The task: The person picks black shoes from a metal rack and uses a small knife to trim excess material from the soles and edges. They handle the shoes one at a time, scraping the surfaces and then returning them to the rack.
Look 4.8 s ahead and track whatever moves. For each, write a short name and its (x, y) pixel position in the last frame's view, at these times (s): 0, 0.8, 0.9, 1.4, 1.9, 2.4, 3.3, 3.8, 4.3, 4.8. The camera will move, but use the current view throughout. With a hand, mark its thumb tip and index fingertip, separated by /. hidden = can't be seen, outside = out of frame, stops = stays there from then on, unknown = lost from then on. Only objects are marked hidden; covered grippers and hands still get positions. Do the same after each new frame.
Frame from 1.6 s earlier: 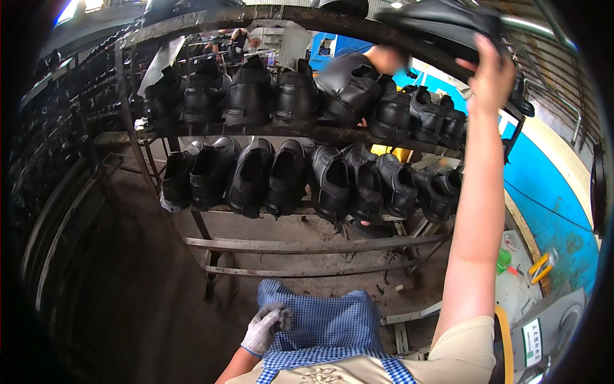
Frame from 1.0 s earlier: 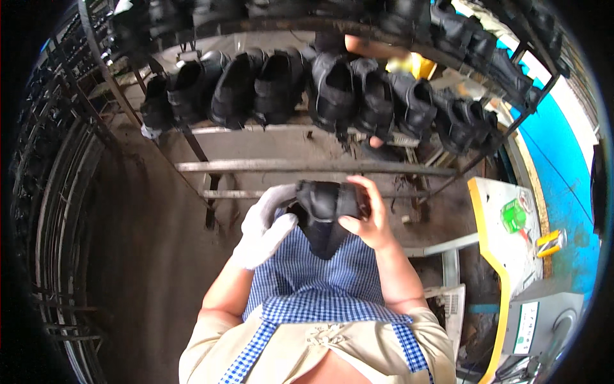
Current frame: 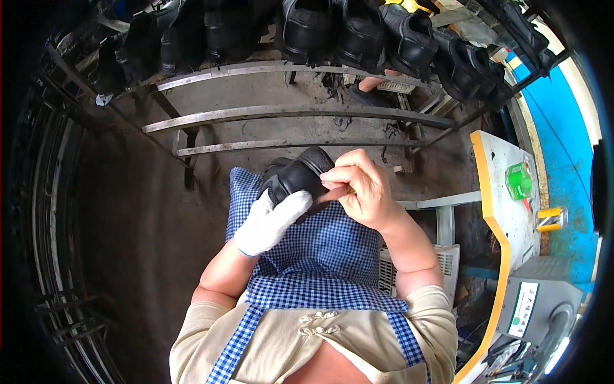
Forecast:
black leather shoe: (299, 180) (269, 180) (266, 181) (256, 180) (254, 179) (292, 189) (303, 187) (282, 244) (290, 261) (290, 260)
small yellow-handled knife: hidden (310, 187) (308, 188) (299, 187) (293, 180) (330, 171) (333, 190) (334, 201) (319, 229) (321, 226)
left hand: (310, 190)/(316, 182) (275, 190)/(279, 178) (275, 193)/(277, 180) (274, 193)/(273, 177) (275, 189)/(276, 173) (279, 193)/(291, 178) (247, 190)/(225, 152) (293, 228)/(286, 183) (305, 245)/(298, 203) (308, 246)/(300, 206)
right hand: (324, 184)/(326, 178) (327, 217)/(317, 194) (323, 222)/(313, 196) (313, 221)/(304, 193) (302, 214)/(297, 185) (331, 191)/(332, 167) (335, 209)/(309, 202) (340, 216)/(333, 195) (342, 242)/(324, 232) (343, 239)/(327, 227)

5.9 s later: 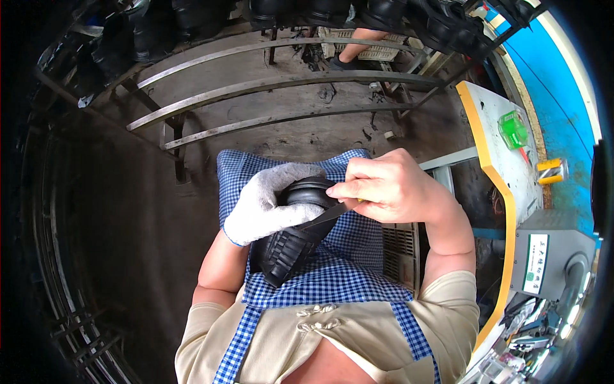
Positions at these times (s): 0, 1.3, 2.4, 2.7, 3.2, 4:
black leather shoe: (296, 230) (292, 225) (260, 170) (284, 162) (327, 131) hidden
small yellow-handled knife: (336, 209) (335, 190) (348, 202) hidden hidden hidden
left hand: (319, 215)/(317, 175) (307, 210)/(302, 173) (175, 145)/(203, 123) (206, 142)/(208, 122) (201, 143)/(218, 122) (205, 194)/(210, 181)
right hand: (350, 205)/(341, 194) (365, 199)/(344, 189) (326, 218)/(336, 168) (343, 206)/(342, 161) (392, 179)/(393, 137) unknown

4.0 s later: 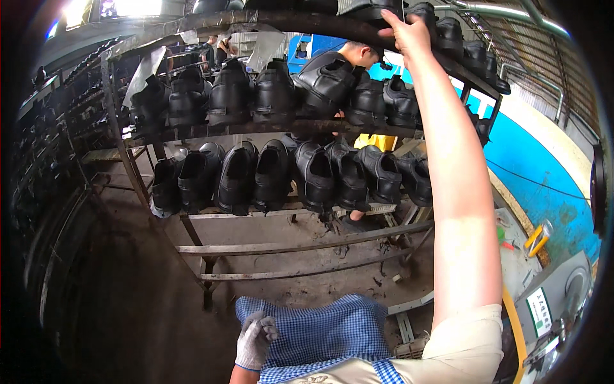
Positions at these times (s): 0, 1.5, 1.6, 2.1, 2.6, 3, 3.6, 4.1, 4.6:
black leather shoe: (312, 5) (282, 326) (288, 325) (302, 335) (307, 345) (316, 346) (314, 350) (304, 345) (312, 349)
small yellow-handled knife: hidden (342, 362) (326, 360) (327, 346) (327, 328) (333, 341) (329, 346) (325, 323) (322, 341)
left hand: (256, 323)/(259, 314) (252, 303)/(251, 289) (276, 310)/(266, 293) (296, 323)/(284, 299) (315, 334)/(308, 309) (331, 348)/(329, 321) (329, 347)/(328, 325) (311, 338)/(301, 314) (326, 342)/(321, 324)
right hand: (383, 10)/(399, 11) (332, 364)/(320, 346) (328, 360)/(323, 352) (318, 329)/(319, 319) (331, 321)/(324, 317) (345, 332)/(345, 327) (341, 338)/(337, 331) (326, 325)/(319, 317) (336, 334)/(332, 327)

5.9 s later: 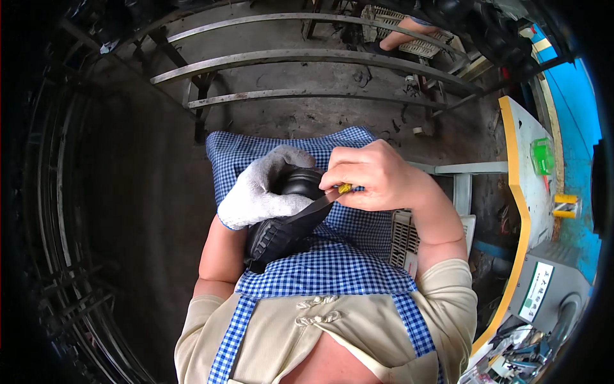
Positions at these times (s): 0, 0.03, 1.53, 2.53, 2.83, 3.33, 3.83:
black leather shoe: (286, 223) (286, 223) (266, 209) (269, 210) (271, 208) (246, 154) (313, 124)
small yellow-handled knife: (324, 201) (324, 200) (289, 168) (307, 162) (312, 169) (338, 182) (368, 135)
left hand: (311, 209)/(307, 166) (311, 210)/(308, 166) (281, 193)/(260, 150) (285, 196)/(265, 148) (287, 194)/(269, 149) (168, 125)/(196, 110) (269, 156)/(291, 161)
right hand: (338, 198)/(331, 185) (339, 199)/(331, 187) (314, 179)/(292, 165) (338, 172)/(317, 161) (342, 177)/(323, 168) (309, 212)/(318, 144) (331, 139)/(364, 85)

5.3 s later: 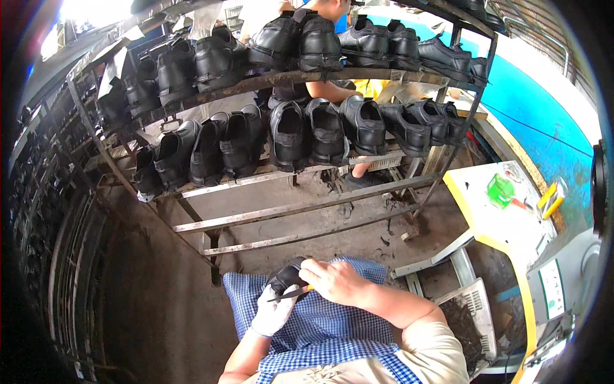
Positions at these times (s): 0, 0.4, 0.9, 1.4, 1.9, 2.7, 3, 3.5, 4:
black leather shoe: (288, 278) (296, 281) (300, 277) (301, 287) (300, 286) (298, 275) (293, 273) (289, 276) (295, 284)
small yellow-handled knife: (297, 292) (304, 278) (313, 286) (317, 295) (317, 292) (324, 298) (360, 262) (351, 270) hidden
left hand: (296, 288)/(301, 280) (289, 283)/(297, 276) (307, 286)/(309, 280) (325, 297)/(324, 291) (323, 297)/(323, 289) (301, 286)/(300, 272) (308, 287)/(307, 274) (327, 314)/(324, 303) (257, 280)/(243, 259)
right hand: (308, 282)/(303, 274) (311, 280)/(303, 268) (327, 283)/(317, 274) (334, 293)/(334, 281) (331, 286)/(332, 277) (338, 289)/(340, 282) (336, 273)/(346, 276) (334, 281)/(325, 277) (360, 278)/(328, 276)

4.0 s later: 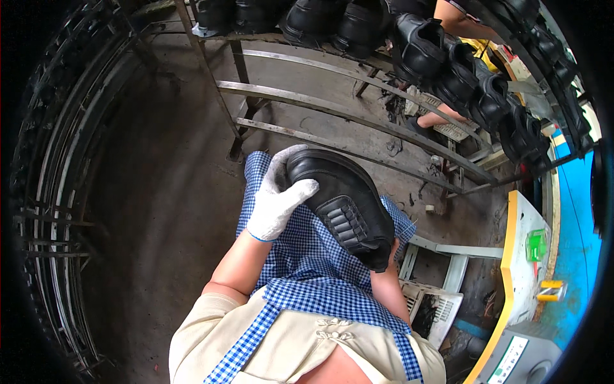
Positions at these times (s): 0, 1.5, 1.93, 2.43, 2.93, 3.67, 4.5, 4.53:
black leather shoe: (342, 204) (353, 189) (349, 184) hidden hidden hidden hidden hidden
left hand: (315, 184)/(302, 149) (278, 146)/(292, 141) (273, 151)/(283, 136) (252, 193)/(262, 169) (244, 205)/(251, 194) (234, 193)/(241, 185) (298, 154)/(298, 136) (298, 157)/(302, 142)
right hand: (402, 231)/(370, 209) (399, 224)/(384, 217) (398, 226)/(389, 209) unknown

